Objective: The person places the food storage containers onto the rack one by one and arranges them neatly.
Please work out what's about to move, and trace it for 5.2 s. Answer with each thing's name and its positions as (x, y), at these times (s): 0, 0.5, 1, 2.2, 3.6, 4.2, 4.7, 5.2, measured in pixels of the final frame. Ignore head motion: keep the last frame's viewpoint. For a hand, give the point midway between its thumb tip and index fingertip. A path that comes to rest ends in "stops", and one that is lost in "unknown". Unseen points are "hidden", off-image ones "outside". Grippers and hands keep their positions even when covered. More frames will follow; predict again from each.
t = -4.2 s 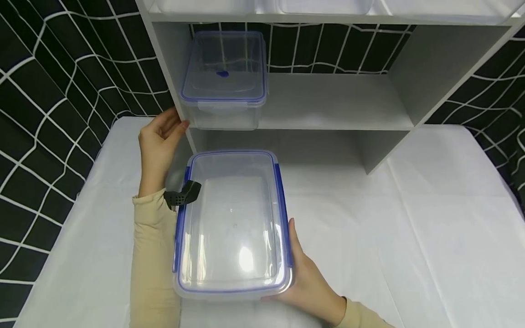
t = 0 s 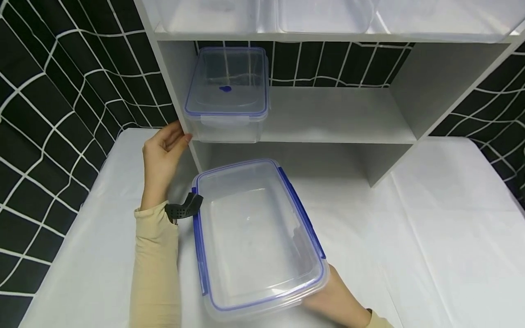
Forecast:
large clear food container with blue-trimmed lid: hidden (264, 236) (258, 240) (254, 246) (262, 249) (279, 243) (298, 232) (318, 225)

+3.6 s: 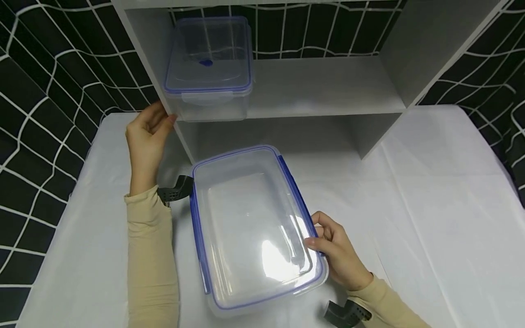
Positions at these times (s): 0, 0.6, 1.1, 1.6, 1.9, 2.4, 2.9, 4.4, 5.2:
large clear food container with blue-trimmed lid: (255, 228) (272, 221) (290, 209) (309, 202) (311, 202) (331, 196) (360, 163) (324, 81) hidden
right hand: (313, 229) (329, 224) (347, 220) (369, 216) (375, 218) (397, 220) (421, 201) (395, 91) unknown

